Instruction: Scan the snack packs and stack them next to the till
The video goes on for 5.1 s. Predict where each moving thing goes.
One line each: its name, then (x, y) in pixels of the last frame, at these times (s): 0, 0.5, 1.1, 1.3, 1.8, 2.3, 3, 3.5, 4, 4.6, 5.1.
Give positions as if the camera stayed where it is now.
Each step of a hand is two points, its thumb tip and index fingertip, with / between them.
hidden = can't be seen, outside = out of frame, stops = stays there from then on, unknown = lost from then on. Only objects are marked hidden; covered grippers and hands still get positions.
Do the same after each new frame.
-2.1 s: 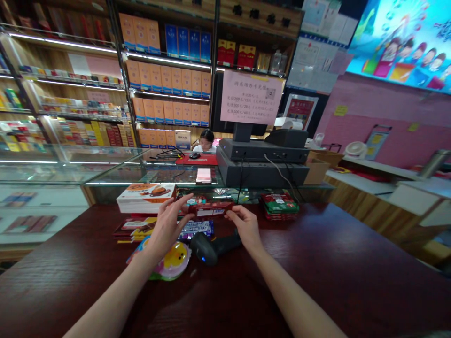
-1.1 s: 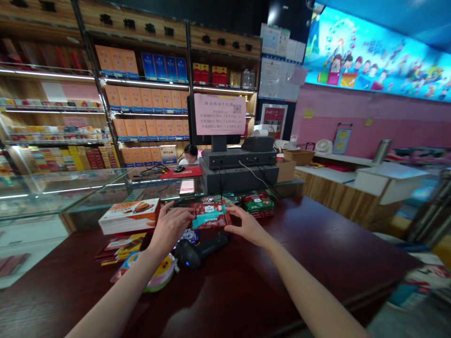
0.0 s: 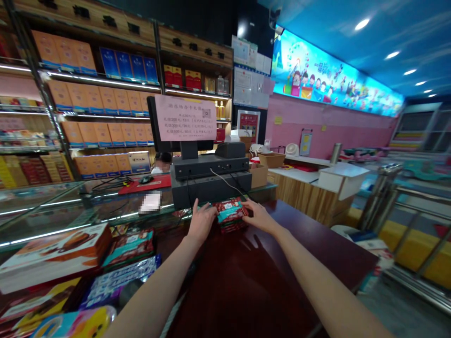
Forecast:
left hand: (215, 214)/(218, 216) (218, 212)/(221, 214) (216, 214)/(221, 215) (211, 215)/(221, 214) (199, 224)/(209, 223) (164, 238)/(174, 235) (116, 261)/(128, 253) (103, 272)/(120, 260) (101, 277)/(124, 261) (113, 271)/(125, 258) (116, 271)/(127, 256)
right hand: (244, 218)/(239, 205) (246, 216)/(240, 204) (246, 216)/(239, 204) (247, 217)/(241, 202) (245, 224)/(238, 206) (222, 238)/(213, 219) (178, 251)/(170, 234) (148, 259)/(146, 243) (148, 259)/(144, 247) (163, 262)/(157, 253) (164, 262)/(157, 247)

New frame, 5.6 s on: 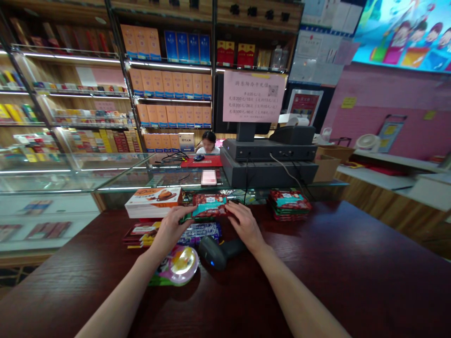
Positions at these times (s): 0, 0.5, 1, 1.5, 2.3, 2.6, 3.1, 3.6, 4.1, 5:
red and teal snack pack: (209, 205) (210, 212) (208, 211) (209, 217) (205, 216) (202, 215) (200, 216) (197, 215) (193, 215) (193, 213)
left hand: (192, 219)/(196, 207) (191, 218)/(195, 215) (191, 214)/(191, 212) (190, 213)/(193, 200) (199, 230)/(195, 196) (194, 227)/(191, 195) (191, 225)/(192, 197) (189, 225)/(192, 198) (187, 224)/(188, 199) (185, 223)/(186, 198)
right hand: (232, 216)/(222, 206) (232, 215)/(227, 214) (230, 213)/(228, 213) (228, 210)/(230, 206) (225, 213)/(219, 208) (221, 218)/(214, 207) (221, 218)/(212, 208) (222, 218)/(215, 209) (233, 226)/(225, 220) (237, 257)/(221, 235)

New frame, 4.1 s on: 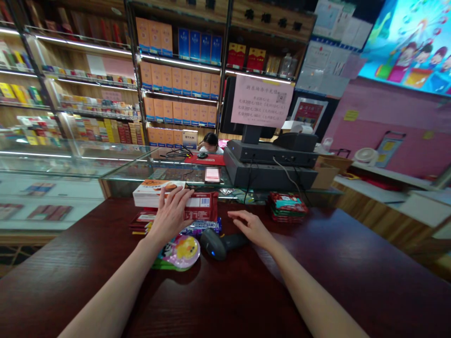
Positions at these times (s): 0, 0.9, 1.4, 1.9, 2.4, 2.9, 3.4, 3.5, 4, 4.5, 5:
red and teal snack pack: (199, 207) (198, 205) (198, 204) (198, 203) (198, 204) (198, 203) (198, 203) (198, 203) (200, 204) (211, 210) (216, 214)
black handheld barcode scanner: (221, 244) (220, 244) (229, 223) (226, 224) (226, 225) (222, 239) (221, 247) stops
left hand: (191, 216)/(194, 191) (189, 215)/(193, 191) (189, 213)/(193, 190) (188, 213)/(193, 189) (188, 213)/(192, 190) (188, 214)/(192, 189) (188, 213)/(191, 189) (188, 213)/(192, 189) (189, 213)/(194, 190) (199, 217)/(206, 193) (202, 220)/(214, 197)
right hand: (235, 221)/(227, 215) (236, 250)/(222, 228) (237, 233)/(233, 216) (235, 235)/(230, 218) (235, 235)/(230, 220) (233, 247)/(224, 227) (236, 253)/(222, 234) (236, 255)/(222, 234) (231, 241)/(225, 229) (232, 219)/(230, 208) (231, 220)/(231, 218)

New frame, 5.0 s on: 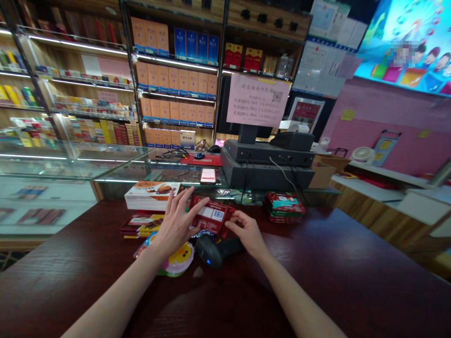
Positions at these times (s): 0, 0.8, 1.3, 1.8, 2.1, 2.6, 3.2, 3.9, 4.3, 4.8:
red and teal snack pack: (210, 217) (216, 215) (216, 212) (225, 209) (234, 210) (255, 210) (284, 202) stops
left hand: (196, 223)/(207, 199) (194, 209)/(206, 199) (193, 210)/(199, 213) (204, 215)/(208, 216) (212, 215)/(217, 215) (236, 214)/(241, 214) (269, 205)/(273, 206) (271, 201)/(275, 202) (271, 202)/(275, 202) (267, 202)/(274, 200)
right hand: (225, 222)/(226, 220) (231, 217)/(231, 220) (229, 238)/(231, 213) (242, 231)/(242, 211) (252, 232)/(252, 211) (275, 231)/(274, 211) (302, 216)/(299, 200) (300, 209)/(296, 197) stops

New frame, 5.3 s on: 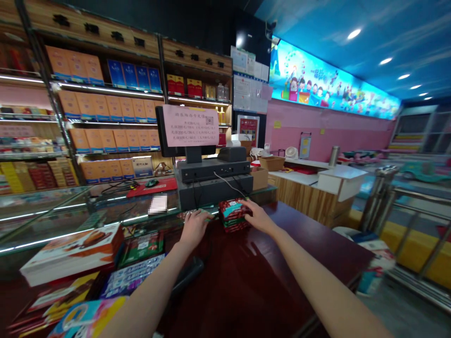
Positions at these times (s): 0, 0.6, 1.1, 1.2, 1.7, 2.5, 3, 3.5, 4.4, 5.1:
red and green snack pack: (143, 247) (143, 247) (143, 247) (143, 247) (143, 247) (147, 248) (157, 247) (153, 245) (143, 233) (139, 241)
left hand: (205, 222)/(212, 219) (176, 233)/(186, 231) (145, 248)/(155, 243) (138, 252)/(150, 246) (126, 261)/(141, 254) (130, 263)/(144, 253) (144, 255)/(148, 250) (139, 258)/(146, 251) (125, 259)/(131, 239) (112, 260)/(125, 248)
right hand: (247, 216)/(239, 202) (227, 228)/(215, 214) (199, 240)/(190, 227) (194, 243)/(185, 230) (166, 252)/(160, 240) (166, 248)/(161, 245) (176, 252)/(169, 249) (175, 249)/(169, 241) (176, 241)/(164, 229) (172, 239)/(163, 238)

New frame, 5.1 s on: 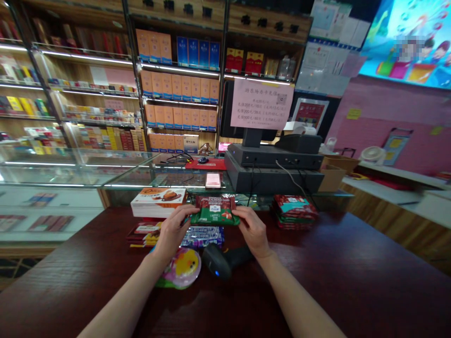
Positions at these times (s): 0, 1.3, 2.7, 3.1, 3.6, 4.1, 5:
red and green snack pack: (215, 210) (208, 217) (207, 213) (206, 215) (201, 213) (197, 210) (196, 210)
black handheld barcode scanner: (224, 260) (224, 260) (224, 260) (224, 260) (224, 260) (224, 261) (233, 232)
left hand: (189, 218)/(197, 211) (192, 212)/(194, 202) (197, 226)/(194, 195) (195, 228)/(198, 199) (191, 224)/(194, 197) (187, 222)/(189, 196) (186, 222)/(191, 197)
right hand: (238, 217)/(231, 214) (223, 222)/(222, 210) (220, 229)/(221, 205) (219, 231)/(219, 206) (226, 231)/(225, 206) (237, 273)/(226, 234) (237, 246)/(233, 228)

